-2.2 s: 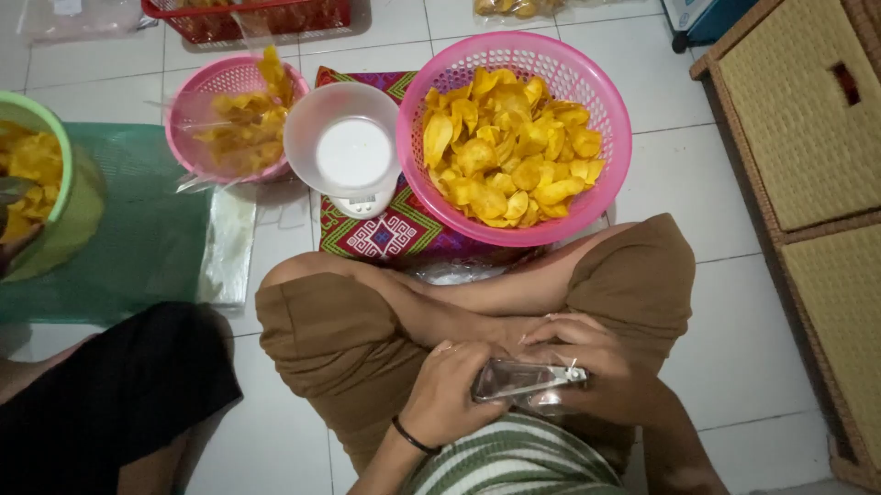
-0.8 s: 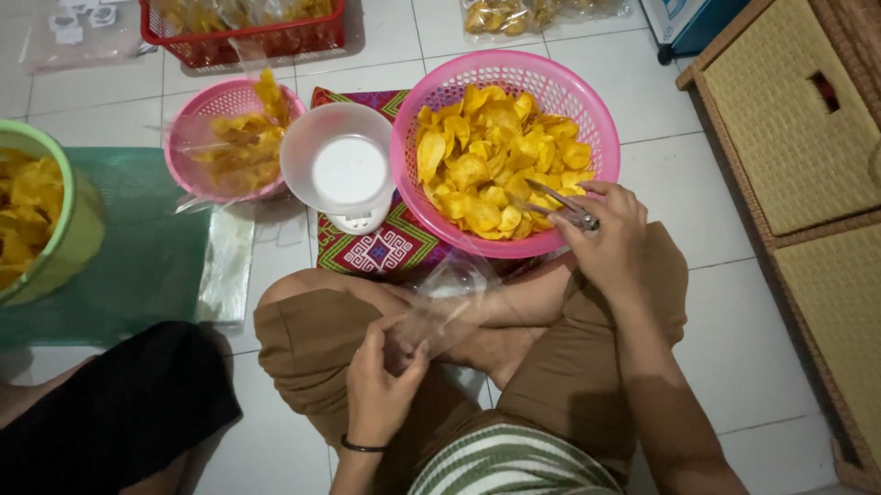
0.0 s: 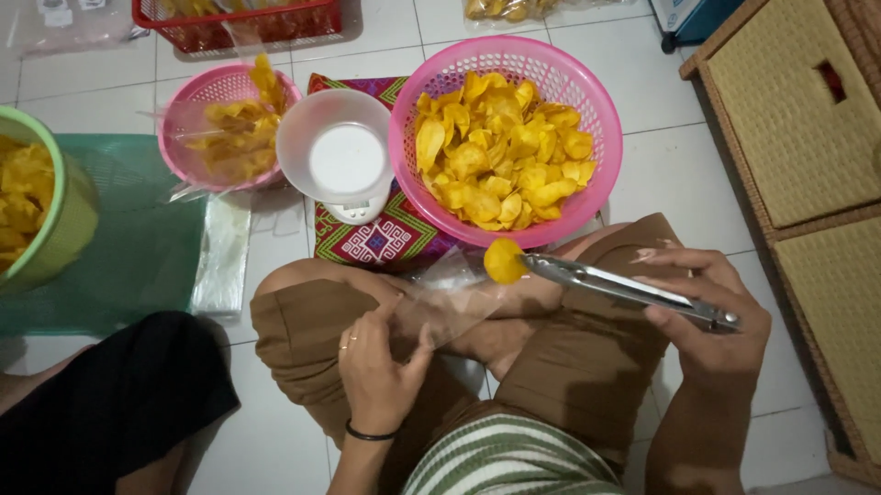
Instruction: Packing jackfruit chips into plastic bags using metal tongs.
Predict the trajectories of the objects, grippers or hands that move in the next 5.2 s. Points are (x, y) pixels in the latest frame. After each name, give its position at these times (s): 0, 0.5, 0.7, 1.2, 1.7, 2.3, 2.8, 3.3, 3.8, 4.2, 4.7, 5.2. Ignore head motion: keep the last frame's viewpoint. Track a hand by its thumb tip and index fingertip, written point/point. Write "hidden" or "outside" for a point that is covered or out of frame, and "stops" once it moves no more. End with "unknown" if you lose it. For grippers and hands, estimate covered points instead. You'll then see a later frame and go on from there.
metal tongs: (626, 289) (631, 305) (641, 239) (533, 185) (525, 192) (540, 191) (550, 190) (609, 215) (573, 279) (581, 284) (595, 209) (516, 183)
clear plastic bag: (443, 305) (445, 310) (415, 309) (406, 313) (405, 314) (406, 314) (407, 315) (422, 303) (440, 304) (439, 303) (266, 153) (378, 112)
yellow jackfruit chip: (504, 261) (408, 340) (386, 352) (381, 355) (380, 354) (381, 354) (381, 357) hidden hidden hidden hidden hidden
yellow jackfruit chip: hidden hidden hidden hidden hidden hidden hidden (525, 188) (481, 255) (443, 311) hidden hidden
left hand: (426, 332)/(397, 301) (435, 339)/(407, 301) (418, 335)/(383, 299) (411, 339)/(380, 303) (413, 337)/(381, 301) (413, 337)/(382, 301) (412, 339)/(380, 305) (413, 328)/(379, 300) (431, 334)/(394, 300) (433, 342)/(403, 300) (341, 199)/(264, 169) (402, 128)/(355, 92)
right hand: (646, 315)/(647, 283) (651, 337)/(650, 292) (659, 272)/(675, 241) (525, 202)/(543, 177) (521, 208)/(540, 180) (537, 207)/(554, 182) (552, 201)/(564, 184) (647, 231)/(634, 221) (610, 302)/(605, 276) (614, 319)/(612, 282) (601, 229)/(619, 212) (518, 194)/(534, 179)

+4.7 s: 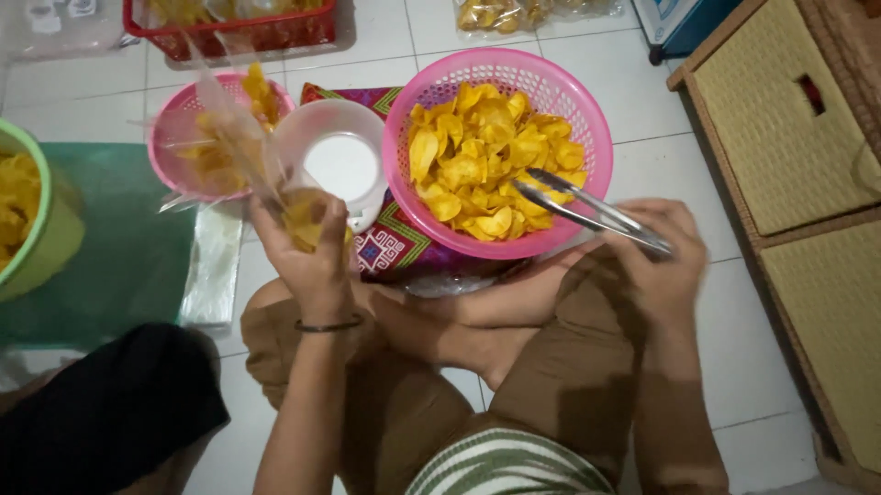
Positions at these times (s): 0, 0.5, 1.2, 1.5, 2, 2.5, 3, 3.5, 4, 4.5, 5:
metal tongs: (592, 213) (513, 188) (564, 181) (632, 152) (588, 165) (600, 160) (587, 162) (595, 163) (609, 170) (613, 171) (554, 197)
clear plastic bag: (262, 158) (374, 111) (393, 142) (446, 145) (450, 163) (373, 128) (350, 113) stops
yellow jackfruit chip: hidden hidden (491, 165) (548, 102) (502, 120) hidden hidden hidden hidden hidden hidden
left hand: (339, 205)/(261, 176) (400, 134)/(352, 97) (399, 160)/(358, 121) (412, 173)/(384, 127) (423, 179)/(398, 131) (371, 144)/(328, 100) (368, 123)/(313, 83) (260, 203)/(258, 200) (326, 227)/(322, 208) stops
right hand: (598, 233)/(616, 216) (515, 198)/(530, 183) (570, 191)/(576, 184) (665, 186)/(654, 179) (601, 186)/(610, 173) (620, 200)/(629, 184) (607, 199)/(616, 176) (615, 198)/(623, 185) (631, 207)/(639, 191) (633, 205)/(641, 194) (554, 226)/(566, 191)

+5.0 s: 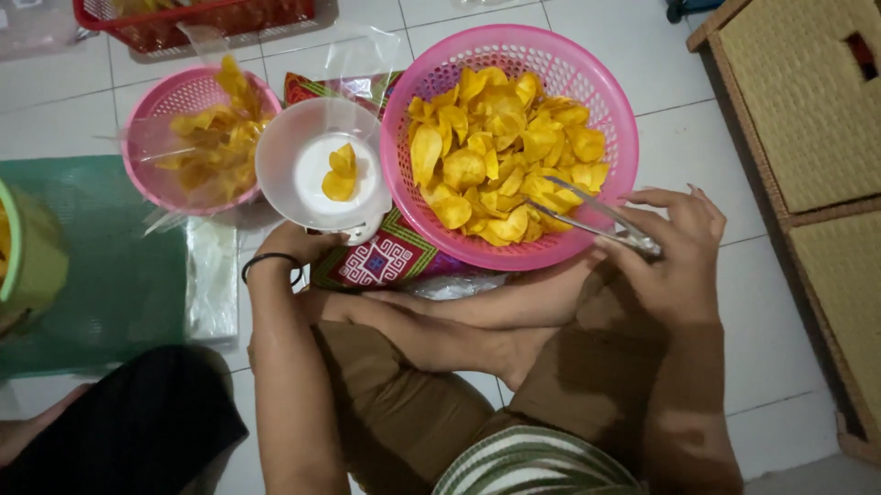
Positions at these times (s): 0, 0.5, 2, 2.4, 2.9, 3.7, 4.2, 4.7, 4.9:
metal tongs: (596, 217) (560, 208) (589, 200) (671, 165) (647, 125) (589, 176) (558, 183) (578, 195) (633, 174)
clear plastic bag: (351, 121) (351, 121) (352, 106) (364, 101) (477, 119) (460, 113) (479, 118) stops
yellow jackfruit chip: hidden hidden hidden (586, 91) (538, 42) hidden hidden hidden hidden
left hand: (338, 246)/(330, 222) (345, 241)/(327, 232) (362, 158)/(319, 127) (379, 124)/(345, 104) (461, 172)/(440, 123) (456, 166)/(428, 121) (464, 173)/(443, 130) (459, 175)/(439, 126) (460, 170)/(439, 122)
right hand: (597, 249)/(610, 211) (571, 225)/(573, 203) (596, 218)/(604, 199) (704, 201)/(702, 183) (679, 161)/(684, 138) (595, 203)/(609, 181) (559, 208)/(578, 185) (582, 218)/(592, 204) (648, 200)/(652, 185)

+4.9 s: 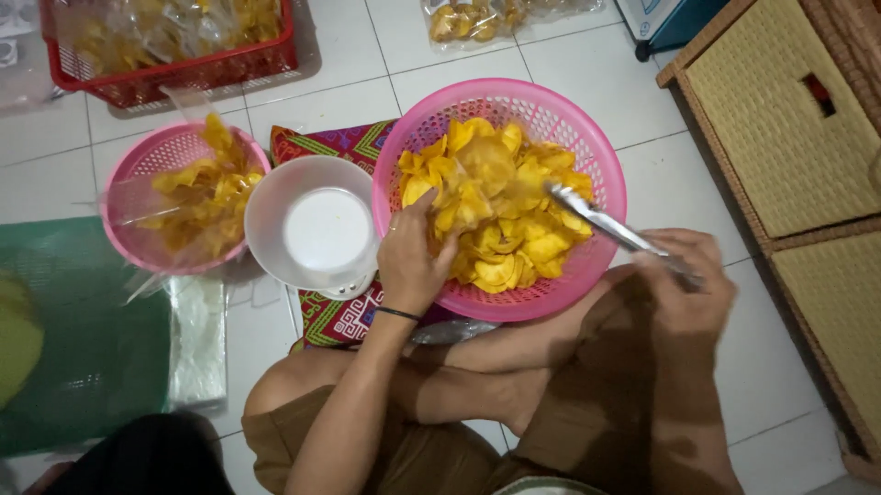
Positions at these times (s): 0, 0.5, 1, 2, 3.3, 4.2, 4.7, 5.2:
metal tongs: (622, 234) (659, 219) (633, 216) (540, 236) (547, 244) (547, 238) (576, 242) (623, 227)
clear plastic bag: (468, 182) (473, 184) (474, 181) (333, 171) (343, 191) (340, 189) (333, 177) (341, 173)
yellow jackfruit chip: (534, 179) (552, 148) (481, 191) hidden hidden hidden hidden hidden
left hand: (453, 232)/(430, 189) (453, 233)/(433, 189) (450, 235)/(428, 191) (336, 216)/(302, 198) (320, 204)/(284, 193) (322, 202)/(295, 199) (356, 225)/(297, 195) (359, 200)/(319, 179)
right hand: (639, 259)/(641, 244) (683, 258)/(690, 243) (660, 263)/(664, 231) (542, 259)/(558, 240) (551, 263)/(562, 249) (548, 255)/(564, 236) (579, 262)/(598, 253) (641, 249)/(648, 246)

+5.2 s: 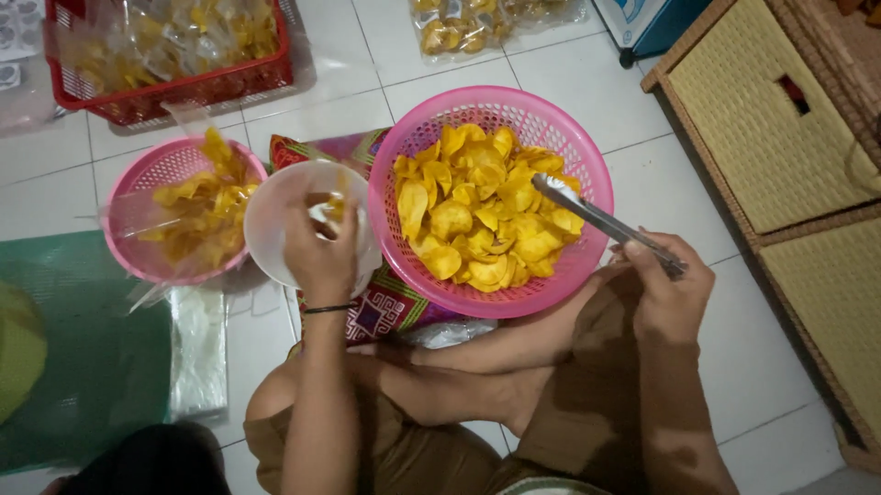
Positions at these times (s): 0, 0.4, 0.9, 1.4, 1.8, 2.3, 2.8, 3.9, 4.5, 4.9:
metal tongs: (608, 223) (537, 239) (553, 247) (590, 231) (640, 218) (601, 198) (630, 195) (563, 240) (585, 227) (559, 242)
clear plastic bag: (337, 179) (383, 165) (445, 178) (457, 188) (462, 189) (462, 187) (444, 182) (450, 187) (438, 186) (398, 179)
yellow jackfruit chip: hidden hidden hidden hidden (546, 155) (507, 143) hidden hidden hidden hidden
left hand: (356, 204)/(317, 184) (386, 207)/(338, 171) (444, 229)/(402, 186) (451, 232)/(415, 191) (455, 232)/(419, 192) (459, 234)/(425, 193) (444, 233)/(410, 193) (440, 232)/(405, 196) (434, 232)/(399, 193) (416, 228)/(375, 194)
right hand: (627, 243)/(633, 241) (542, 261)/(556, 241) (555, 271)/(565, 246) (597, 252)/(609, 247) (672, 250)/(675, 245) (623, 225)/(634, 215) (649, 227)/(665, 220) (582, 254)/(585, 254) (597, 247)/(603, 245) (566, 257)/(582, 254)

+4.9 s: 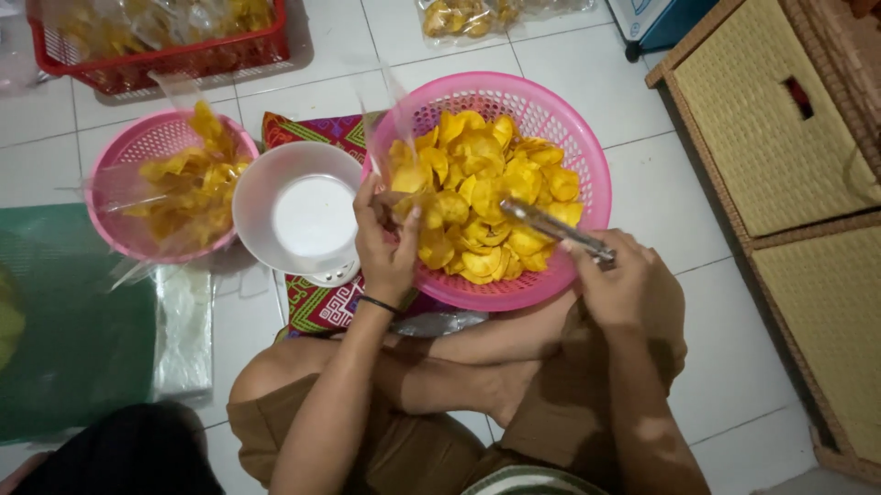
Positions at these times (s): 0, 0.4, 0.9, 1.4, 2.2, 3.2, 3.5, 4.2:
metal tongs: (557, 230) (572, 219) (523, 220) (510, 213) (669, 199) (583, 182) (587, 203) (534, 230)
clear plastic bag: (396, 158) (397, 156) (413, 160) (423, 160) (443, 174) stops
left hand: (414, 210)/(372, 172) (413, 213)/(371, 174) (420, 213)/(379, 172) (422, 218)/(385, 175) (433, 226)/(398, 178) (432, 224)/(396, 175) (433, 222)/(398, 174) (435, 222)/(407, 176)
right hand: (563, 245)/(579, 242) (580, 242)/(594, 238) (527, 239)/(545, 229) (512, 232)/(526, 221) (707, 258)/(707, 242) (608, 225)/(616, 205) (602, 230)/(616, 218) (539, 250)/(545, 232)

